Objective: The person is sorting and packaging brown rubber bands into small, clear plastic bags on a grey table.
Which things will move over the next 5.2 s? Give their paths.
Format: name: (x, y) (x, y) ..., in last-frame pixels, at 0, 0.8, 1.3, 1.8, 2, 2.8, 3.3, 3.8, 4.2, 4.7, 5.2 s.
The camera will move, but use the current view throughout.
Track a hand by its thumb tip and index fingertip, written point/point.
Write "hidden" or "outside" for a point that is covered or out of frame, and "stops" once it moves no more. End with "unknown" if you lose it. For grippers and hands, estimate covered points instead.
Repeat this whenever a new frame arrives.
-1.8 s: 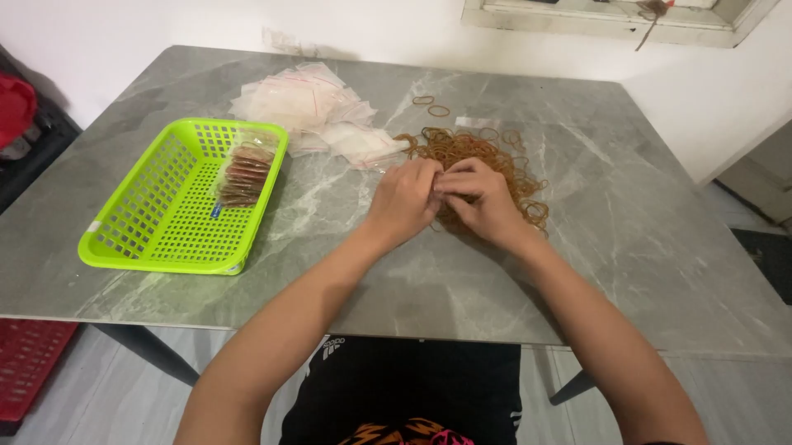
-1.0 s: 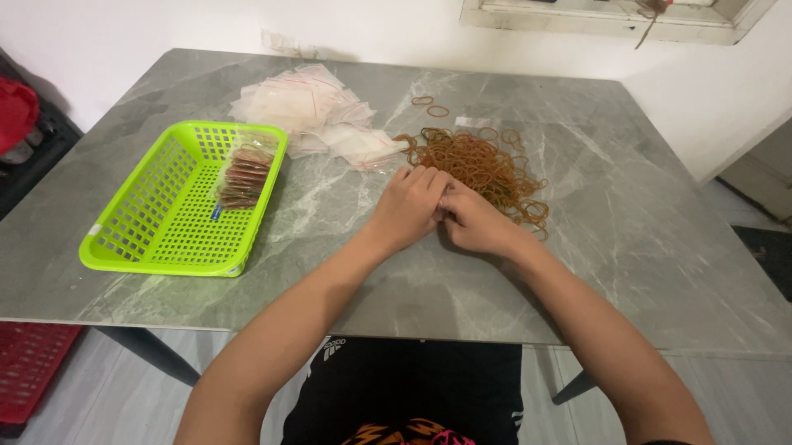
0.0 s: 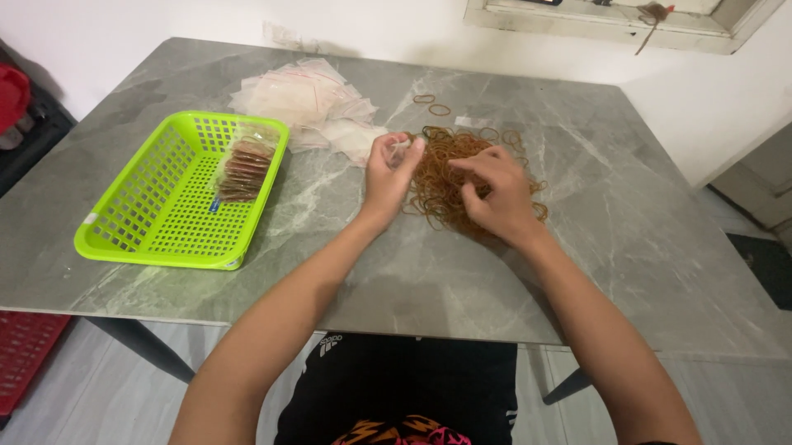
small clear plastic bag: (398, 151) (392, 156) (393, 158) (392, 158) (392, 158) (394, 157) (404, 162) (412, 167) (424, 177) (424, 177) (430, 191)
brown rubber band: hidden (432, 207) (455, 175) (458, 170) (457, 171) (450, 175) (450, 174) (453, 161) (448, 163) (438, 178) hidden
left hand: (420, 139)/(402, 138) (418, 142)/(405, 153) (418, 142)/(408, 153) (418, 142)/(411, 151) (418, 144)/(412, 153) (420, 146)/(413, 153) (433, 156)/(419, 155) (437, 166)/(423, 161) (436, 183)/(427, 166) (424, 182)/(421, 166) (430, 192)/(430, 179)
right hand: (471, 178)/(451, 166) (432, 205)/(438, 203) (457, 176)/(468, 185) (462, 161)/(461, 147) (462, 164)/(457, 144) (456, 170)/(451, 158) (452, 173)/(454, 158) (459, 161)/(458, 154) (456, 169)/(456, 158) (453, 180)/(443, 174) (435, 213)/(424, 186)

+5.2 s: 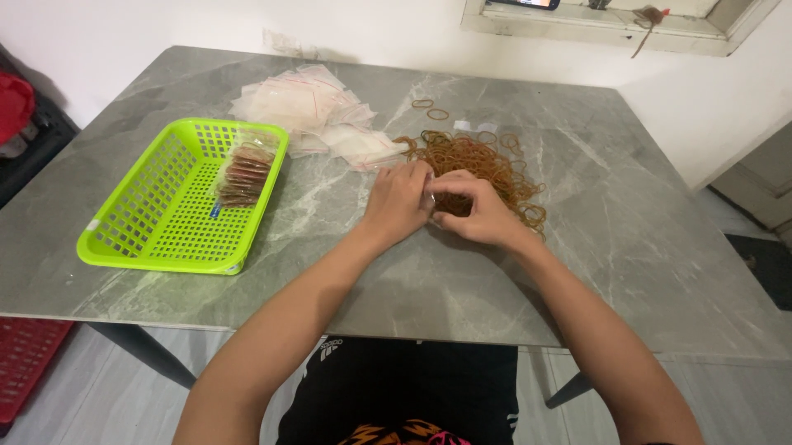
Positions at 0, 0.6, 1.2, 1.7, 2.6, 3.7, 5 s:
small clear plastic bag: (428, 194) (441, 217) (417, 178) (399, 166) (403, 176) (403, 173) (402, 183)
left hand: (429, 195)/(428, 182) (436, 210)/(441, 189) (428, 182)/(424, 172) (412, 151)/(412, 162) (397, 148)/(418, 146) (399, 148)/(421, 146) (398, 159)/(414, 156)
right hand: (433, 216)/(423, 189) (421, 244)/(426, 228) (440, 194)/(429, 179) (467, 182)/(459, 176) (460, 185)/(442, 170) (454, 184)/(450, 177) (445, 191)/(449, 195)

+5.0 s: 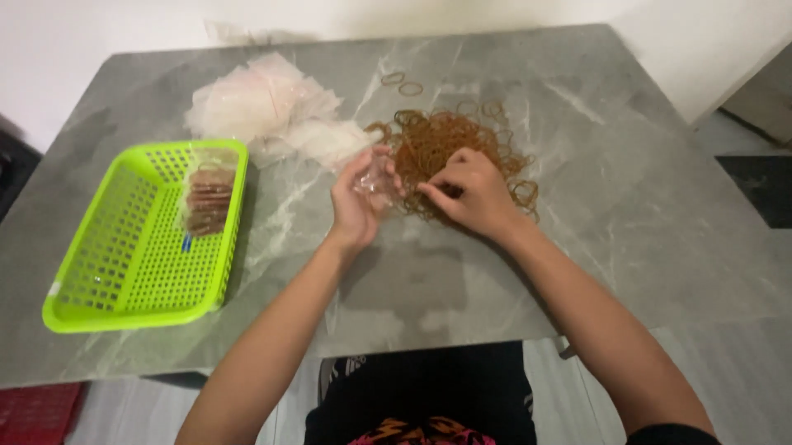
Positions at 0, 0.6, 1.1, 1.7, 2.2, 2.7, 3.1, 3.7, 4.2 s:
small clear plastic bag: (376, 182) (379, 187) (377, 175) (380, 173) (379, 174) (383, 172) (403, 191) (409, 199) (409, 197)
left hand: (368, 156)/(387, 149) (382, 159)/(384, 154) (393, 163)/(394, 160) (398, 167)/(398, 162) (398, 167)/(398, 163) (402, 172)/(401, 166) (421, 195)/(412, 192) (420, 197)/(411, 198) (424, 204)/(410, 197)
right hand: (424, 185)/(429, 188) (420, 193)/(426, 193) (417, 190)/(417, 190) (419, 192)/(408, 186) (421, 194)/(412, 198) (424, 179)/(417, 147) (427, 167)/(417, 160) (423, 175)/(413, 169) (416, 170)/(422, 161)

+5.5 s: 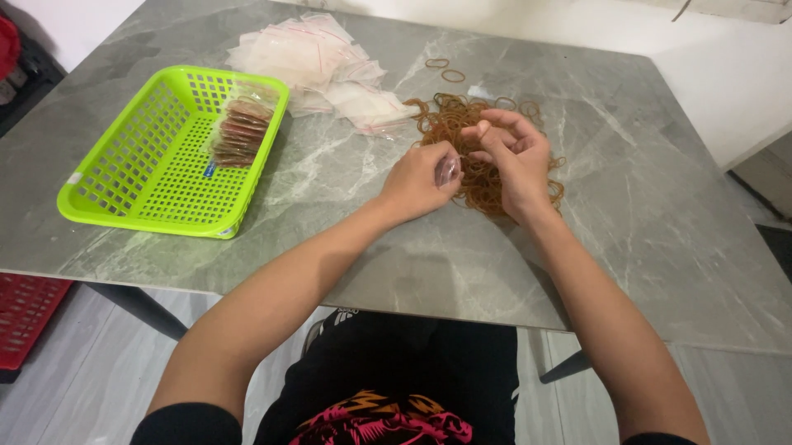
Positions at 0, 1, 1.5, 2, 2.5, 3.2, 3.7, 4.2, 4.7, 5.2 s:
small clear plastic bag: (447, 169) (447, 169) (441, 161) (430, 165) (432, 165) (438, 154) (437, 160) (447, 184) (416, 142) (444, 189)
brown rubber band: (478, 131) (465, 132) (467, 128) (474, 131) (468, 130) (453, 148) hidden hidden hidden hidden
left hand: (460, 177)/(455, 172) (460, 176)/(454, 173) (454, 168)/(450, 165) (444, 118)/(451, 139) (431, 110)/(463, 147) (465, 173)/(455, 151) (439, 160)/(431, 152) (444, 171)/(450, 157) (421, 143)/(412, 143) (449, 178)/(452, 163)
right hand: (480, 122)/(482, 113) (470, 139)/(474, 120) (473, 129)/(477, 122) (474, 123)/(485, 118) (473, 129)/(473, 120) (461, 143)/(455, 138) (442, 171)/(433, 156) (414, 214)/(440, 200) (429, 183)/(420, 152) (411, 208)/(439, 201)

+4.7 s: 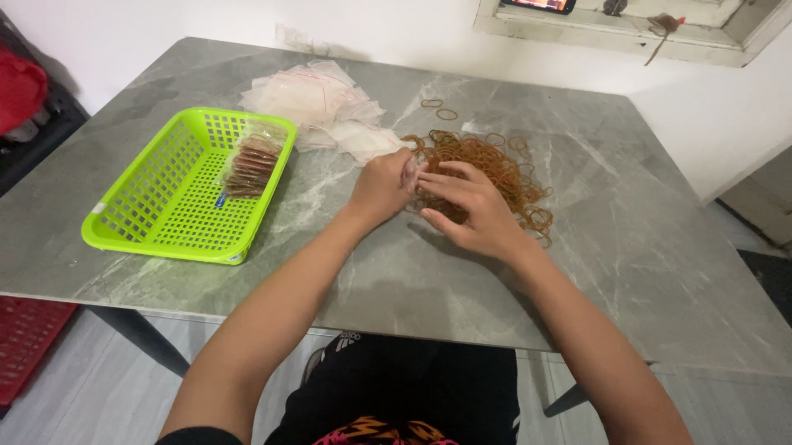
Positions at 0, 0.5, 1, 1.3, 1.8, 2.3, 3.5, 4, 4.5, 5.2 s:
small clear plastic bag: (412, 174) (438, 217) (428, 204) (439, 218) (415, 171) (409, 169) (411, 167) (424, 181) (424, 179) (417, 173)
brown rubber band: hidden hidden hidden hidden hidden hidden (427, 204) (456, 183) (461, 172) (447, 177)
left hand: (417, 175)/(408, 175) (443, 207)/(445, 194) (432, 203)/(432, 189) (445, 207)/(448, 196) (430, 171)/(416, 178) (427, 166)/(414, 176) (431, 165)/(418, 177) (449, 184)/(442, 182) (450, 177)/(450, 177) (446, 175)/(434, 175)
right hand: (424, 211)/(415, 183) (408, 234)/(433, 228) (414, 225)/(423, 205) (405, 232)/(433, 227) (470, 164)/(462, 158) (446, 202)/(444, 195) (434, 203)/(429, 199) (462, 173)/(463, 167) (472, 166)/(463, 160) (453, 183)/(453, 170)

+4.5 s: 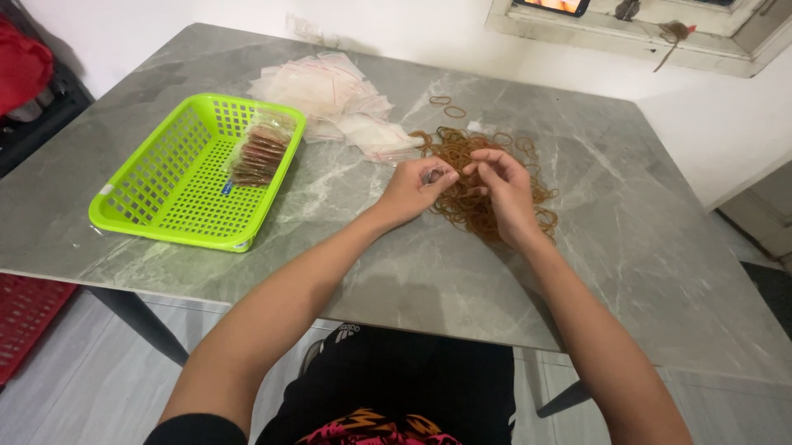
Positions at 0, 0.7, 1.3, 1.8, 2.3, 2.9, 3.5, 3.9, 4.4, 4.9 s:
small clear plastic bag: (432, 176) (426, 169) (424, 166) (428, 172) (440, 189) (457, 215) (462, 208) (440, 182) (415, 172) (418, 173)
brown rubber band: (469, 169) (455, 174) (456, 165) (473, 166) (441, 191) hidden hidden hidden hidden hidden
left hand: (458, 175)/(458, 174) (454, 172)/(442, 172) (453, 170)/(440, 166) (462, 182)/(439, 175) (445, 200)/(441, 190) (456, 213)/(457, 208) (463, 221)/(463, 208) (460, 188)/(455, 181) (420, 137)/(418, 144) (415, 130)/(424, 134)
right hand: (480, 164)/(472, 157) (460, 181)/(461, 167) (464, 174)/(468, 160) (476, 161)/(479, 155) (442, 192)/(444, 187) (456, 202)/(454, 168) (462, 202)/(457, 170) (461, 171)/(465, 159) (434, 209)/(438, 201) (439, 207)/(438, 201)

